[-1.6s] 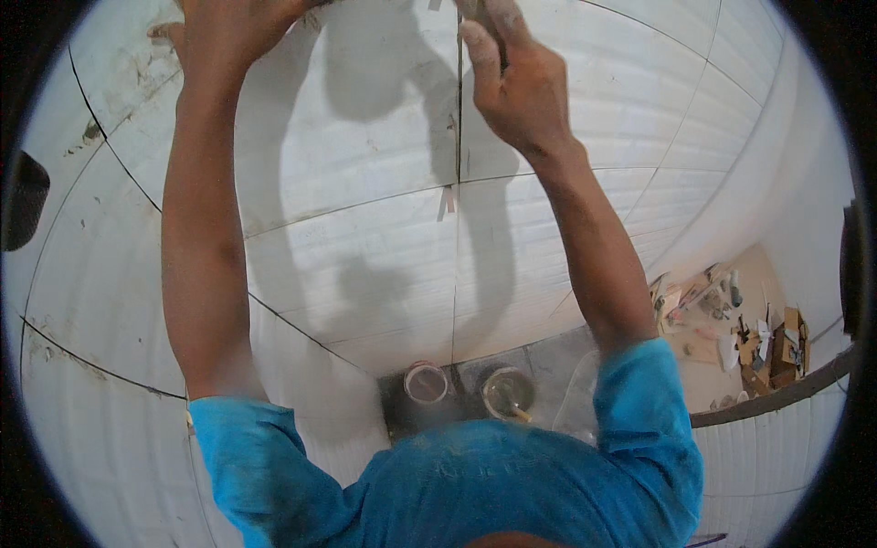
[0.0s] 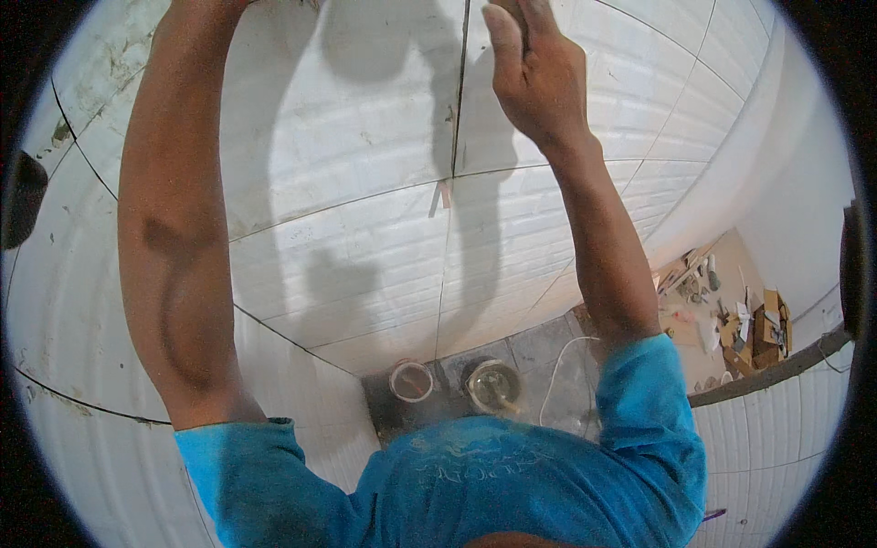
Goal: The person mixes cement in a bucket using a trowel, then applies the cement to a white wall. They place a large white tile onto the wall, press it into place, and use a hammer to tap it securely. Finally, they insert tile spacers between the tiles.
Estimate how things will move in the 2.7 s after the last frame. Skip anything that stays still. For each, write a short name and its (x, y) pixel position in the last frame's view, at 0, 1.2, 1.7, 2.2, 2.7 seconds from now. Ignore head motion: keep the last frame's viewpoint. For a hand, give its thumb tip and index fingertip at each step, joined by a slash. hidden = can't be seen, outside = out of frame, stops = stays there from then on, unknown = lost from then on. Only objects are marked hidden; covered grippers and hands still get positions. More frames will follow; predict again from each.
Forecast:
rubber mallet with wooden handle: (511, 14) (551, 20) (560, 15) (543, 11) (642, 83)
right hand: (502, 1)/outside outside outside outside (637, 127)/(602, 98)

